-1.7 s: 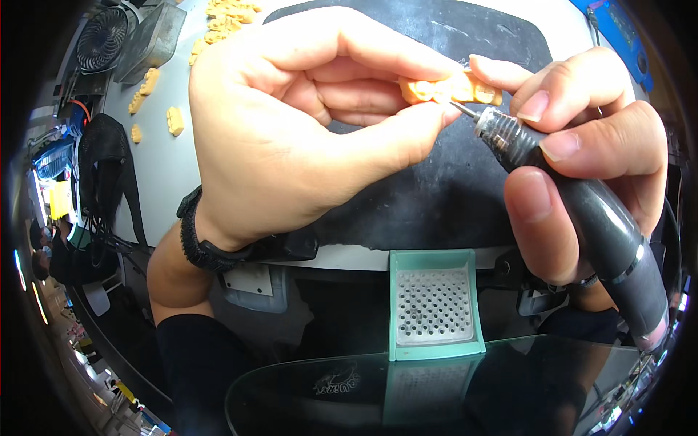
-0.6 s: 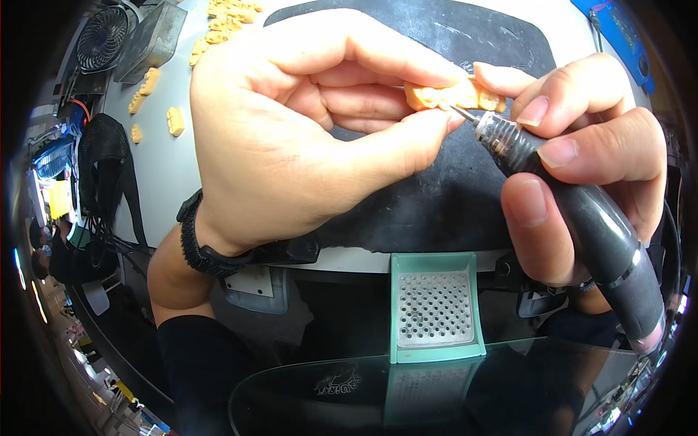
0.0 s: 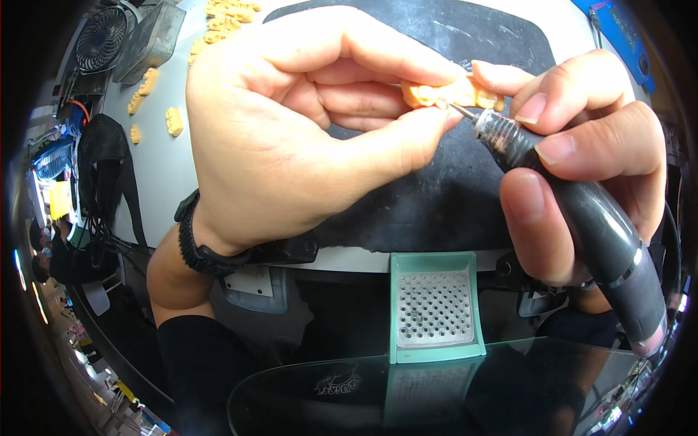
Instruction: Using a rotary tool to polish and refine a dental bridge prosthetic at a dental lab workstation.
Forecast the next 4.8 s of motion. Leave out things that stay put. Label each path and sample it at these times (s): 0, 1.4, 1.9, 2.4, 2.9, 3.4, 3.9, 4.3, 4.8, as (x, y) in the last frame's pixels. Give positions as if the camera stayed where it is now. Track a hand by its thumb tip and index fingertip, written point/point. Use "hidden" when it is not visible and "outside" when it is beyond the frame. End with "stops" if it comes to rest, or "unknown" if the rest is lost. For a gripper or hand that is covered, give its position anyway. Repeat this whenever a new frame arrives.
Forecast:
black rotary handpiece: (583, 211) (581, 215) (583, 216) (600, 208) (605, 200) (612, 195) (607, 200) stops
left hand: (386, 114)/(386, 67) (393, 118)/(386, 61) (395, 121)/(387, 61) (385, 114)/(373, 59) (385, 122)/(380, 63) (383, 128)/(377, 64) (385, 133)/(379, 69) (392, 136)/(392, 67) (387, 122)/(378, 62)
right hand: (504, 194)/(555, 159) (507, 206)/(556, 162) (505, 203)/(555, 169) (523, 225)/(572, 172) (531, 198)/(565, 152) (545, 194)/(574, 147) (530, 197)/(567, 151) (524, 199)/(565, 158) (527, 201)/(565, 157)

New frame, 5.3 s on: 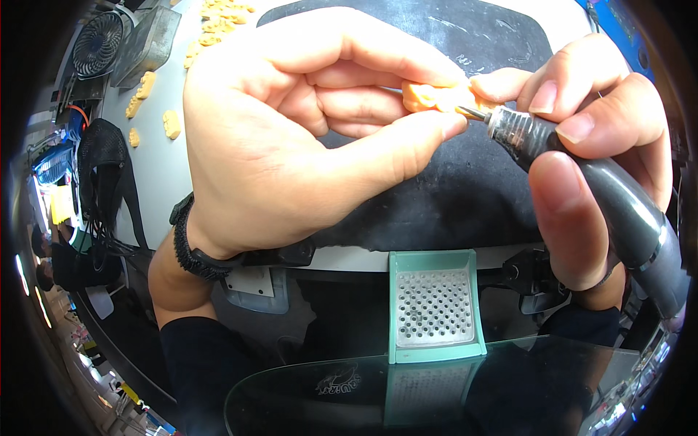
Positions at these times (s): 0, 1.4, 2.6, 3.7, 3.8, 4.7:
yellow dental bridge model: (447, 98) (456, 111) (462, 104) (448, 113) (447, 113) (452, 119)
black rotary handpiece: (609, 196) (619, 181) (619, 195) (626, 183) (625, 184) (619, 183)
left hand: (398, 118)/(390, 51) (432, 92)/(452, 40) (437, 142)/(455, 54) (398, 84)/(418, 35) (404, 85)/(425, 35) (400, 73)/(404, 28)
right hand: (533, 201)/(568, 146) (558, 190)/(585, 132) (549, 200)/(587, 145) (556, 190)/(586, 142) (552, 191)/(581, 144) (543, 190)/(571, 139)

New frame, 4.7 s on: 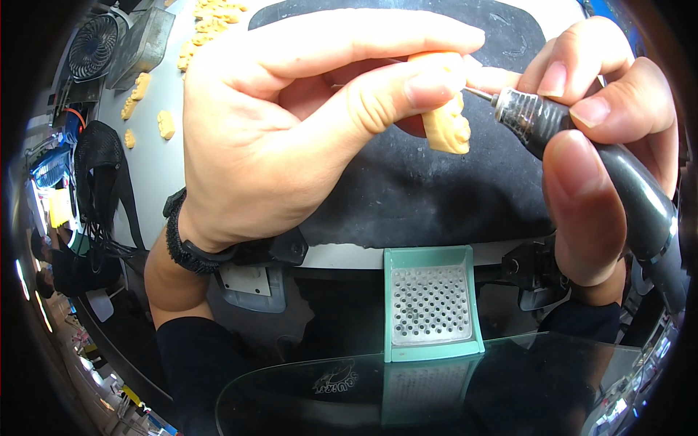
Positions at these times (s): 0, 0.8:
left hand: (388, 65)/(393, 21) (380, 83)/(387, 34)

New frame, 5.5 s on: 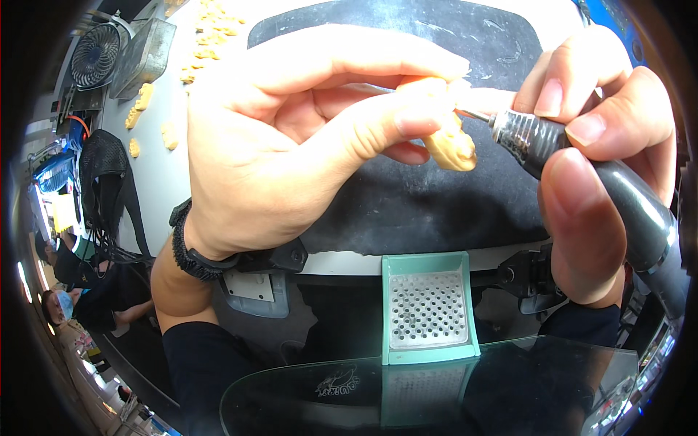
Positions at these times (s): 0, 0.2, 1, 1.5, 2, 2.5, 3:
yellow dental bridge model: (447, 131) (443, 127) (441, 111) (447, 112) (449, 112) (447, 116) (448, 120)
left hand: (424, 126)/(433, 61) (422, 116)/(436, 62) (406, 90)/(434, 40) (413, 97)/(432, 47) (414, 100)/(432, 51) (413, 106)/(428, 52) (420, 111)/(433, 57)

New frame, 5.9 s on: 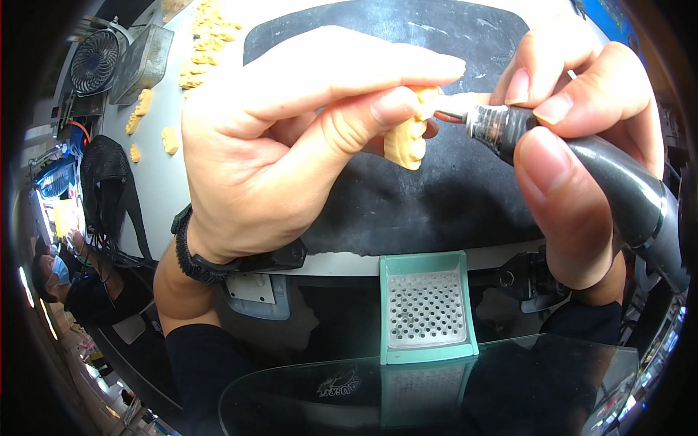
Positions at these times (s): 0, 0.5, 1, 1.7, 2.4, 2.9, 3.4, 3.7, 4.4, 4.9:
yellow dental bridge model: (408, 129) (409, 131) (407, 128) (405, 127) (409, 120) (407, 116) (411, 118) (431, 119) (448, 106) (408, 127)
black rotary handpiece: hidden hidden (604, 158) (600, 163) (606, 162) (607, 163) (608, 164) (618, 162) (623, 169) (612, 164)
left hand: (405, 106)/(425, 72) (404, 107)/(430, 73) (398, 96)/(430, 66) (391, 93)/(426, 65) (400, 105)/(428, 52) (403, 97)/(429, 43) (411, 110)/(427, 41) (407, 129)/(416, 56) (407, 134)/(411, 68) (400, 104)/(420, 55)

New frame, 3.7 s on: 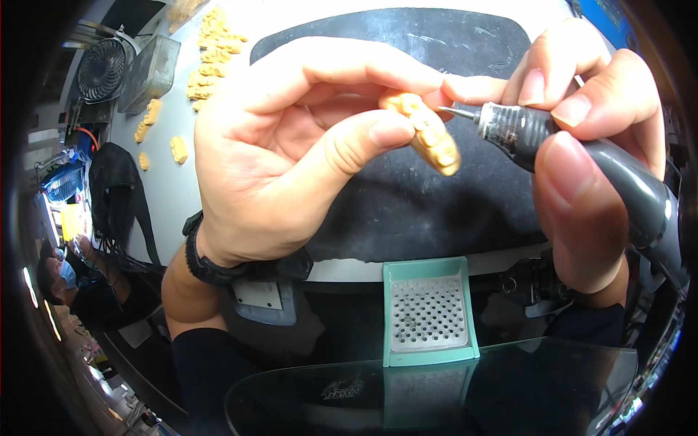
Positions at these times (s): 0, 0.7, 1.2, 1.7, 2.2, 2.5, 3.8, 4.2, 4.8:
yellow dental bridge model: (425, 131) (442, 117) (404, 139) (400, 122) (396, 106) (395, 100) hidden (395, 113) (394, 112)
left hand: (403, 140)/(410, 70) (404, 145)/(406, 81) (395, 117)/(415, 68) (389, 108)/(416, 56) (402, 136)/(416, 60) (403, 137)/(412, 61) unknown
right hand: (557, 170)/(572, 123) (557, 183)/(580, 129) (541, 182)/(565, 129) (573, 163)/(568, 110) (570, 157)/(569, 108) (559, 164)/(573, 118) (530, 230)/(556, 146) (549, 207)/(569, 144) (544, 209)/(559, 124)

